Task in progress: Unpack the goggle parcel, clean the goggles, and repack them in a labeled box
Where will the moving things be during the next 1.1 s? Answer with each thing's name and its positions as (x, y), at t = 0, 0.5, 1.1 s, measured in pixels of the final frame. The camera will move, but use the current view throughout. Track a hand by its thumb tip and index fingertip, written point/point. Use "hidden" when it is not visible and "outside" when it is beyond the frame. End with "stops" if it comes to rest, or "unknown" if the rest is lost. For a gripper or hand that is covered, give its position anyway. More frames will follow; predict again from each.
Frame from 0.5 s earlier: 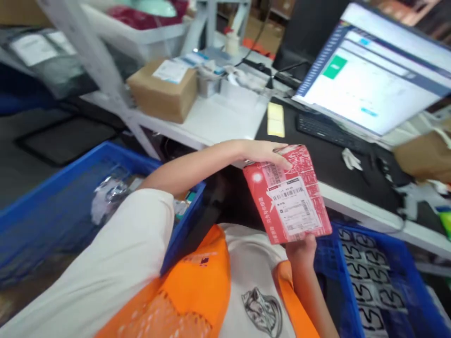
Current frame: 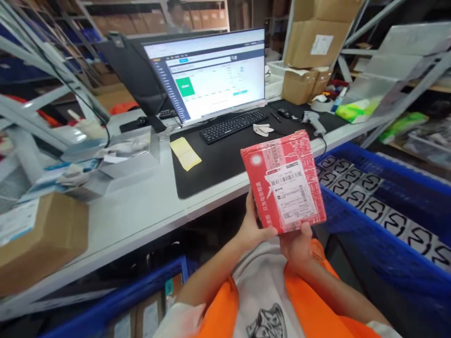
red printed parcel box: (284, 183) (260, 186) (253, 184)
left hand: (271, 233)/(251, 187) (237, 221)/(236, 193) (230, 217)/(228, 191)
right hand: (305, 220)/(293, 197) (289, 235)/(287, 201) (276, 227)/(276, 199)

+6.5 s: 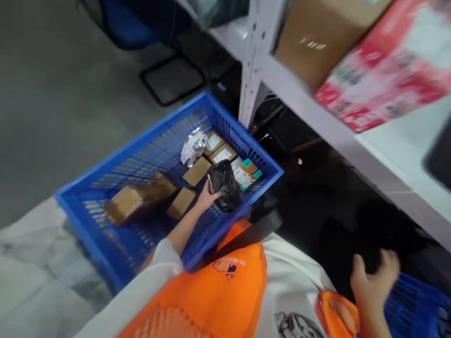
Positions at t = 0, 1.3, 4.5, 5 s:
black plastic mailer parcel: (225, 185) outside hidden outside
flat brown cardboard box with shipping label: (197, 171) (197, 171) (208, 166) (271, 216)
left hand: (223, 192)/(210, 179) outside (201, 171)/(201, 169) unknown
right hand: (356, 255)/(382, 246) outside unknown

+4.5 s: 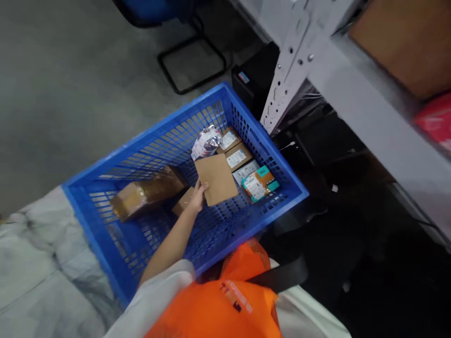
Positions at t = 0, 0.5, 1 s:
flat brown cardboard box with shipping label: (216, 178) (283, 279) hidden

